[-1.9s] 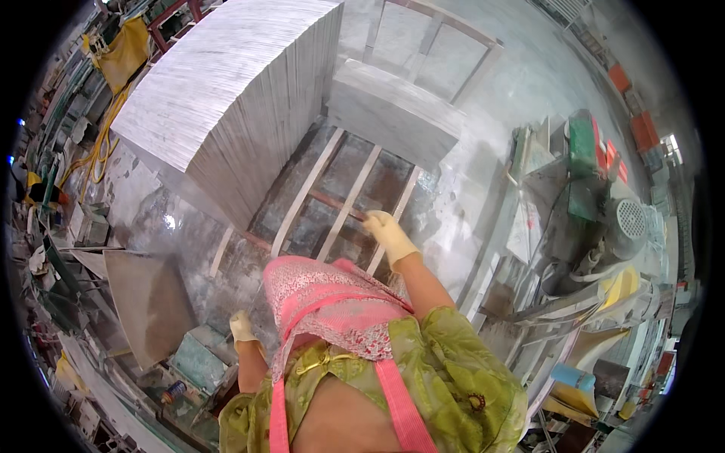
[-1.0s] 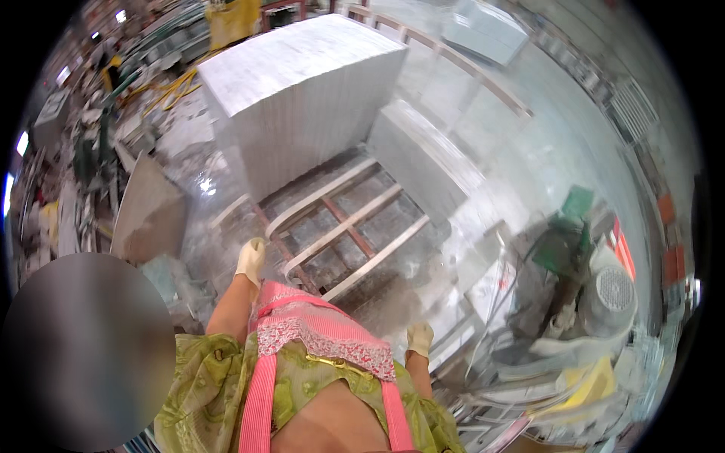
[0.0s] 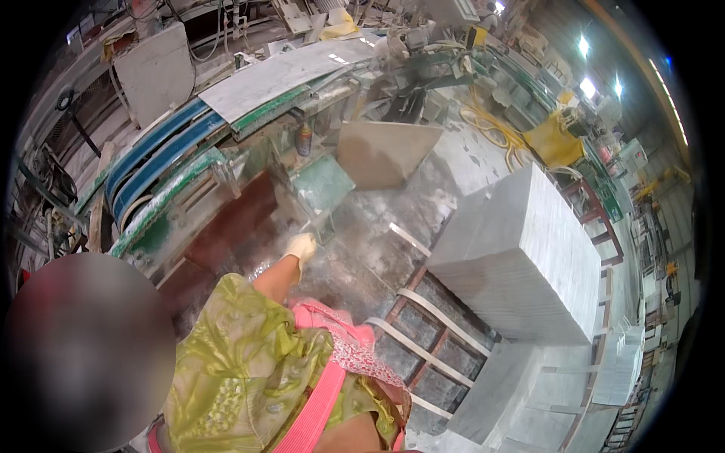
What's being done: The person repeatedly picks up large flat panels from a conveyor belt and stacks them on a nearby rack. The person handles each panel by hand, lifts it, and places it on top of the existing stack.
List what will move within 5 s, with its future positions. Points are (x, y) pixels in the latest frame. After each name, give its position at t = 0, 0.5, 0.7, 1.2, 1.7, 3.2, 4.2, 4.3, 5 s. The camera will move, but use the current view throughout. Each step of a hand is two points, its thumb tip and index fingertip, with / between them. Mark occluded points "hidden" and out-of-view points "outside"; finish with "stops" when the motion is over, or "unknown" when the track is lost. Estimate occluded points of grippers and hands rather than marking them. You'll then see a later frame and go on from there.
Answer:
polished white marble panel: (283, 74) (283, 74) (283, 74) (283, 74) (283, 74) (281, 77) (262, 69) (261, 71) (224, 111)
left hand: (314, 241)/(312, 243) (259, 218)/(261, 222) (254, 232)/(255, 236) (248, 182)/(252, 183) (208, 132)/(211, 134) (210, 112)/(213, 117) (205, 101)/(212, 97) (212, 94)/(216, 93) (177, 142)/(186, 141)
right hand: (403, 384)/(400, 382) (399, 356)/(398, 355) (408, 342)/(404, 339) (391, 311)/(387, 314) (378, 214)/(375, 215) (365, 179)/(359, 186) (241, 98)/(240, 101) (241, 102)/(242, 106) (230, 152)/(226, 146)

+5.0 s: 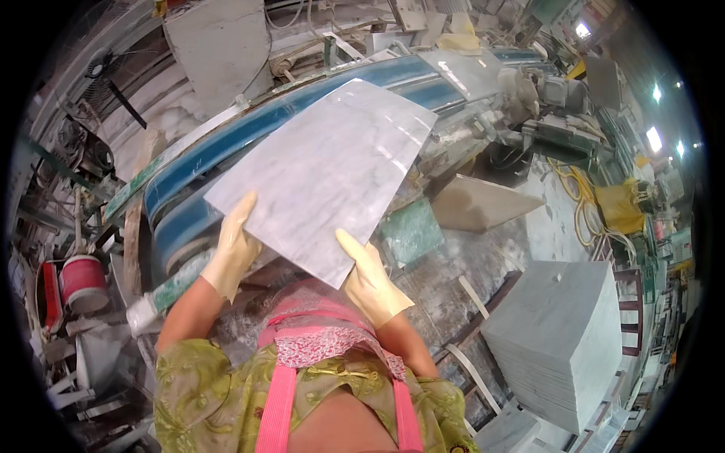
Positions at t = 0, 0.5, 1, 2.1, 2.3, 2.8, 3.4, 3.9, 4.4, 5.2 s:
polished white marble panel: (334, 170) (374, 249) (348, 201) (358, 202) (372, 205) (376, 213) (335, 252) (324, 215) (359, 186) (367, 194)
left hand: (253, 194)/(265, 185) (260, 264)/(270, 249) (275, 270)/(313, 268) (300, 264)/(336, 259) (327, 270)/(357, 267) (320, 263)/(342, 259) (283, 299)/(298, 280) (304, 282)/(297, 233) (390, 314)/(376, 277) (386, 257)/(374, 189)
right hand: (339, 244)/(331, 223) (378, 271)/(366, 239) (349, 244)/(342, 237) (439, 235)/(408, 216) (450, 245)/(428, 229) (452, 256)/(434, 239) (408, 267)/(390, 251) (418, 272)/(394, 257) (399, 278)/(369, 271) (394, 264)/(353, 281)

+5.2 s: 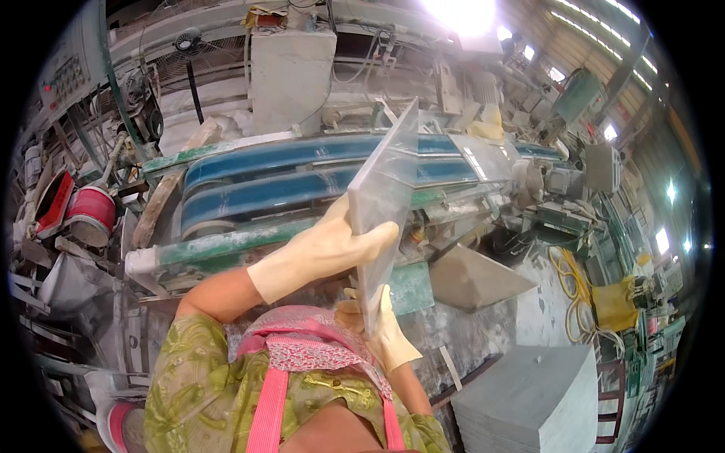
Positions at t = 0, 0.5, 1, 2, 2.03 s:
polished white marble panel: (385, 198) (382, 190) (395, 116) (350, 129) (354, 129)
left hand: (390, 230)/(391, 194) (372, 201)/(377, 171) (295, 33)/(301, 38) (262, 45)/(275, 46) (264, 44)/(277, 45)
right hand: (387, 285)/(348, 293) (340, 261)/(312, 277) (441, 236)/(421, 234) (433, 214)/(425, 219) (434, 221)/(429, 224)

